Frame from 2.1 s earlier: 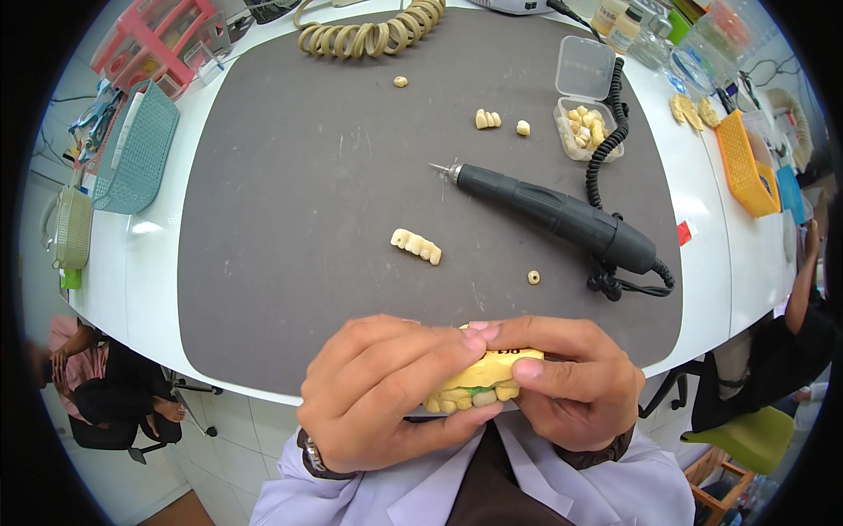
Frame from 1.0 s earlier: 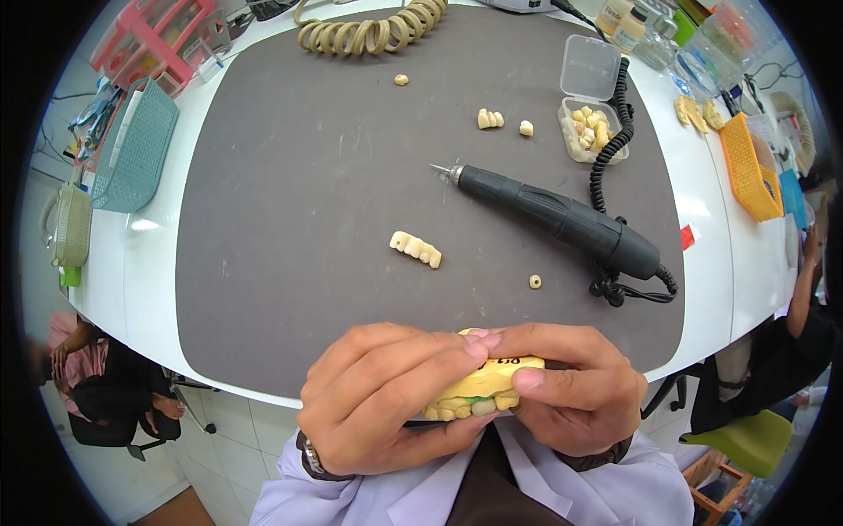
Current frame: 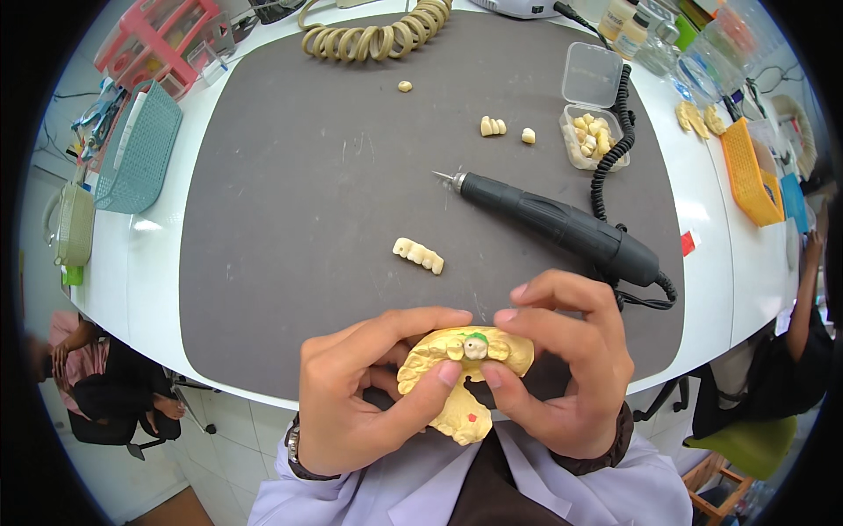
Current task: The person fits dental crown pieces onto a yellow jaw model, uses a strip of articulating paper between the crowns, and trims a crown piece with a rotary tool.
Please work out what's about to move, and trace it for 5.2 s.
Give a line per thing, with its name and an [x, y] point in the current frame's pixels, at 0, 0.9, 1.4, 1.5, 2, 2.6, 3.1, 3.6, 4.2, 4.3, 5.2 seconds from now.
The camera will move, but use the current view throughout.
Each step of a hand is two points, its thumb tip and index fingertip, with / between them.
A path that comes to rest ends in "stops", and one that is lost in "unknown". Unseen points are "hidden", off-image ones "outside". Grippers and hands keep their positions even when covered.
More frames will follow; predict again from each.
yellow jaw model: [454, 375] [445, 377] [448, 384] [446, 388] [468, 381] [468, 382] [468, 383] [470, 383] [468, 366] [470, 366] [455, 389]
single ivory molar crown: [476, 347] [468, 342] [464, 339] [464, 340] [486, 325] [483, 329] [484, 331] [485, 330] [500, 324] [502, 325] [481, 335]
left hand: [441, 366]/[451, 316] [443, 358]/[450, 321] [443, 360]/[443, 319] [439, 362]/[441, 322] [491, 460]/[459, 302] [486, 466]/[457, 308] [486, 477]/[452, 308] [489, 461]/[471, 310] [484, 442]/[459, 307] [485, 442]/[461, 308] [469, 479]/[432, 315]
right hand: [489, 361]/[494, 318] [486, 363]/[484, 338] [471, 376]/[464, 324] [468, 387]/[463, 327] [481, 392]/[506, 290] [479, 404]/[505, 295] [479, 404]/[506, 297] [483, 393]/[503, 301] [500, 368]/[508, 296] [501, 369]/[509, 298] [502, 395]/[523, 298]

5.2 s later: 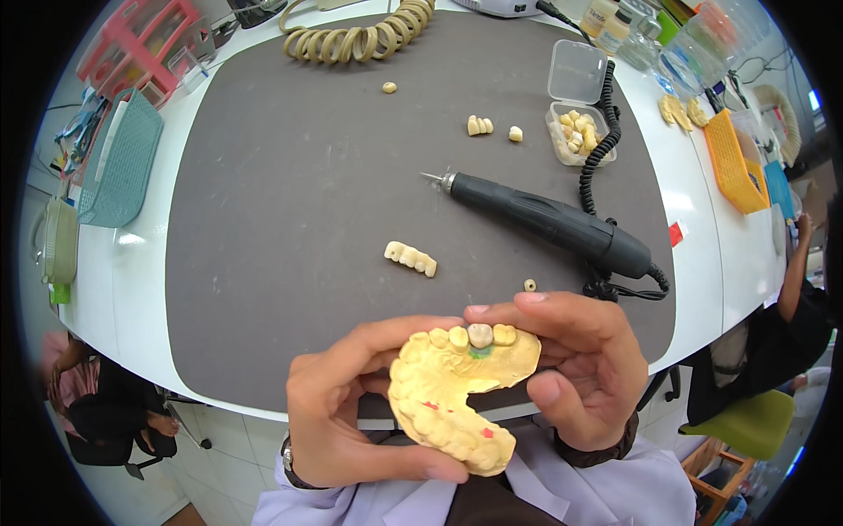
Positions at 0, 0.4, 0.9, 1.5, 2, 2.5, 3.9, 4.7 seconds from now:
yellow jaw model: [456, 392] [439, 397] [449, 408] [448, 402] [449, 401] [446, 404] [443, 391] [442, 394]
single ivory molar crown: [479, 335] [471, 349] [478, 357] [476, 350] stops
left hand: [477, 481]/[426, 318] [387, 457]/[425, 333] [449, 506]/[429, 334] [465, 488]/[437, 335] unknown
right hand: [504, 394]/[520, 296] [481, 411]/[494, 318] [467, 433]/[482, 335] [470, 420]/[482, 332] [472, 426]/[481, 346] [469, 423]/[480, 340] [469, 415]/[490, 334] [469, 421]/[480, 343]

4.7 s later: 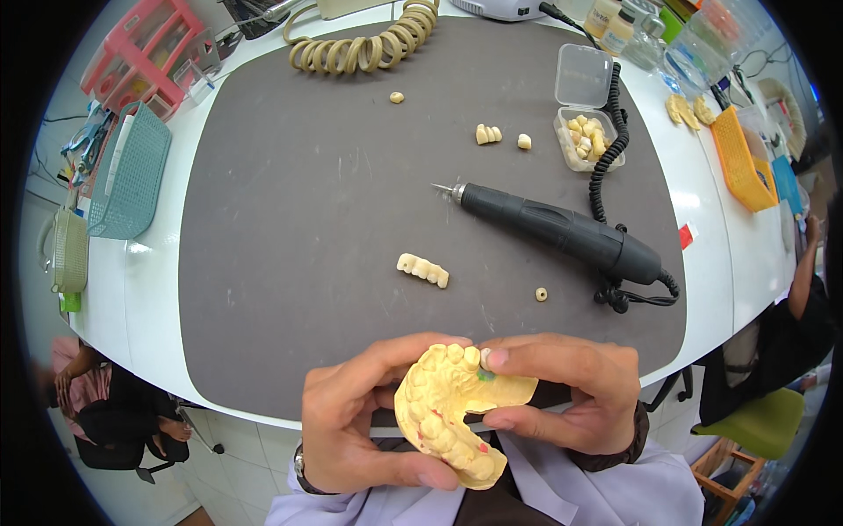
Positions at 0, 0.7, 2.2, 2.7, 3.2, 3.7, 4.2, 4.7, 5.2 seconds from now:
yellow jaw model: [453, 405] [450, 406] [465, 400] [466, 401] [472, 410] [467, 414] [453, 405] [452, 403] [481, 375]
single ivory molar crown: [486, 359] [481, 360] [641, 323] [534, 348] [515, 360] [508, 372] [487, 360] [485, 357] [503, 341]
left hand: [455, 510]/[437, 336] [454, 516]/[434, 342] [501, 484]/[435, 337] [496, 474]/[469, 338] [499, 468]/[478, 351] [489, 473]/[468, 348] [450, 481]/[434, 337] [446, 474]/[429, 327] [495, 443]/[456, 320]
right hand: [480, 430]/[491, 355] [479, 431]/[486, 359] [658, 329]/[620, 303] [528, 359]/[536, 327] [504, 372]/[510, 343] [501, 389]/[502, 350] [510, 394]/[497, 348] [507, 396]/[499, 342] [520, 371]/[517, 305]

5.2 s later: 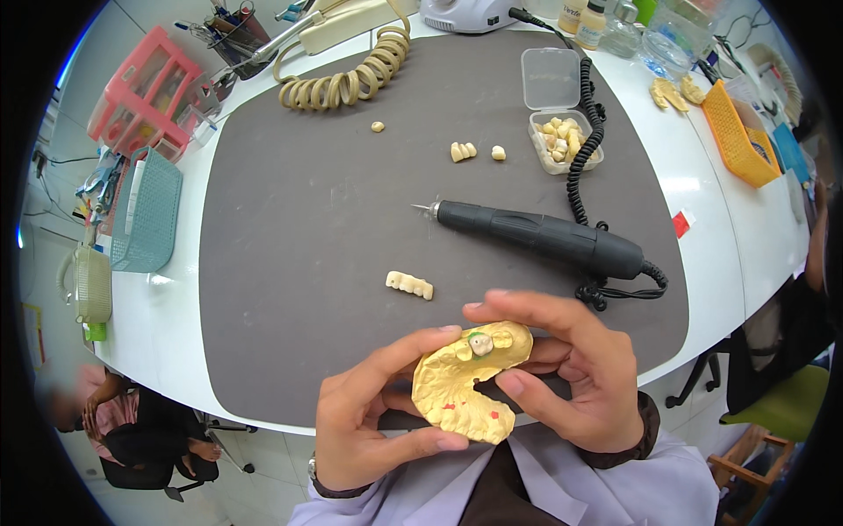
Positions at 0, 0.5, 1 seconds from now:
yellow jaw model: [461, 377] [449, 401] [448, 398]
single ivory molar crown: [481, 345] [467, 391] [465, 397]
left hand: [478, 442]/[437, 328] [462, 396]/[433, 349] [474, 405]/[437, 355]
right hand: [501, 373]/[490, 311] [488, 391]/[473, 367] [488, 397]/[468, 371]

